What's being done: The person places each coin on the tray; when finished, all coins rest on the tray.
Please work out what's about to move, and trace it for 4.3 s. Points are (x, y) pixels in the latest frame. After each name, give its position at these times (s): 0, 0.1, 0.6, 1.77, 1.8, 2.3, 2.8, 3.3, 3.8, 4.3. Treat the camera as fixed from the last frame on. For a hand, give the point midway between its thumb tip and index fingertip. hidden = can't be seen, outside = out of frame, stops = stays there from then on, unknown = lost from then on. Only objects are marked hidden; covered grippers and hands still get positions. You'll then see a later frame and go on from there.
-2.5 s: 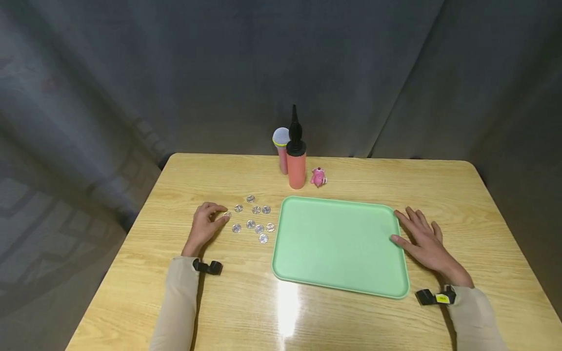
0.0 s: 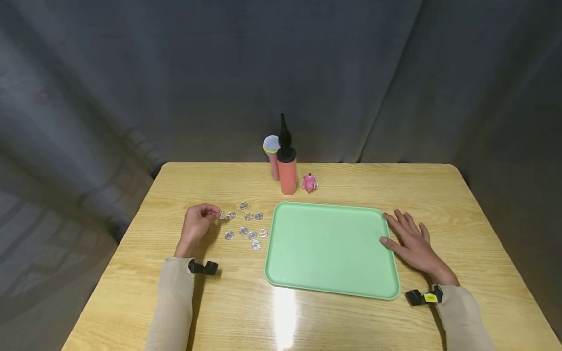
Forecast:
silver coin: (221, 214) (223, 214) (234, 210) (272, 207) (274, 207) (288, 206) (305, 207) (318, 209) (329, 211) (341, 213)
left hand: (218, 215) (220, 213) (231, 209) (271, 206) (272, 206) (288, 205) (304, 206) (318, 208) (331, 210) (344, 212)

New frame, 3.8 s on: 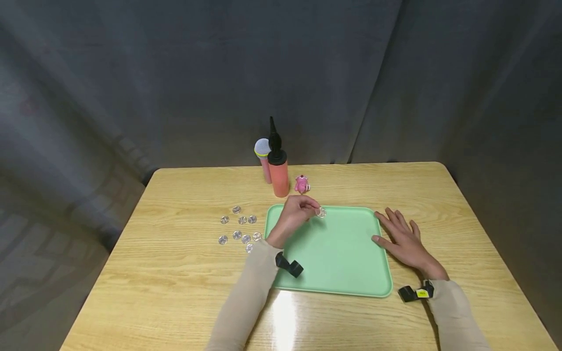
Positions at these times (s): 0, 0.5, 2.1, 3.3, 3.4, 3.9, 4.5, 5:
silver coin: (321, 212) (333, 213) (358, 223) stops
left hand: (323, 210) (336, 212) (363, 221) (367, 224) (367, 223) (361, 216) (344, 217) (329, 215)

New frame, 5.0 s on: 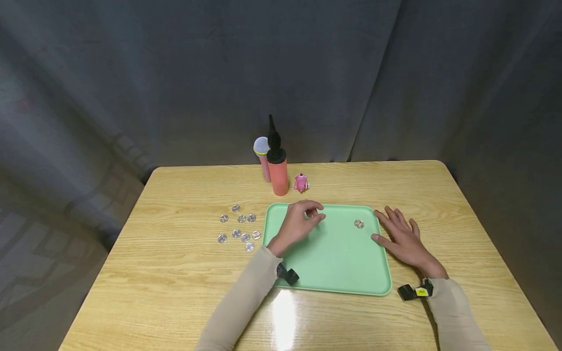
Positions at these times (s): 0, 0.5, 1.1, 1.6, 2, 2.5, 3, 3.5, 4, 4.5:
left hand: (328, 214) (304, 211) (272, 211) (240, 217) (224, 224) (220, 232) (224, 239) stops

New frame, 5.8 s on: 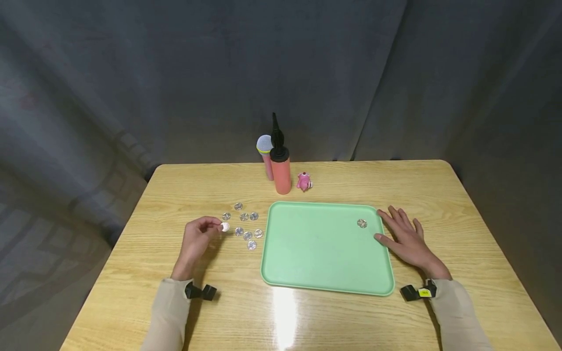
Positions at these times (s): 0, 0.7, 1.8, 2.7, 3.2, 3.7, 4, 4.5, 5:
silver coin: (225, 227) (243, 221) (274, 216) (295, 214) (310, 214) (323, 215) (330, 217) (340, 220) (345, 222)
left hand: (222, 227) (240, 222) (275, 216) (296, 214) (310, 213) (323, 215) (331, 217) (342, 220) (347, 221)

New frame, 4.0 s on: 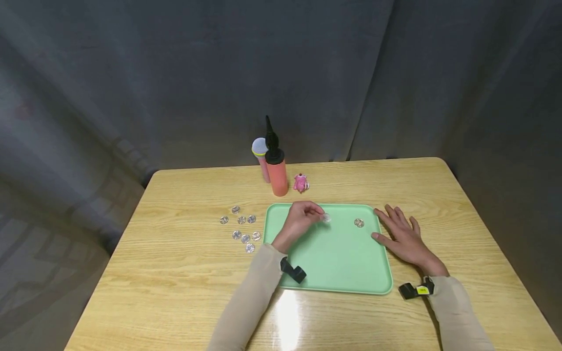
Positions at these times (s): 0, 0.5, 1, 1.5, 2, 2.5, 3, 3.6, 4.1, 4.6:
silver coin: (327, 217) (336, 220) (342, 222) (342, 222) (342, 222) hidden hidden (343, 222) stops
left hand: (327, 217) (338, 220) (344, 221) (344, 220) (351, 222) (352, 223) (350, 220) (339, 211) (329, 210) (311, 212)

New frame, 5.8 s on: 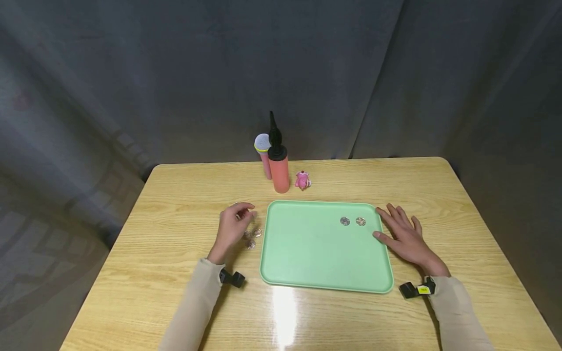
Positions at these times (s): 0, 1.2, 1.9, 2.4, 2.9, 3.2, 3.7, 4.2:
left hand: (256, 212) (221, 212) stops

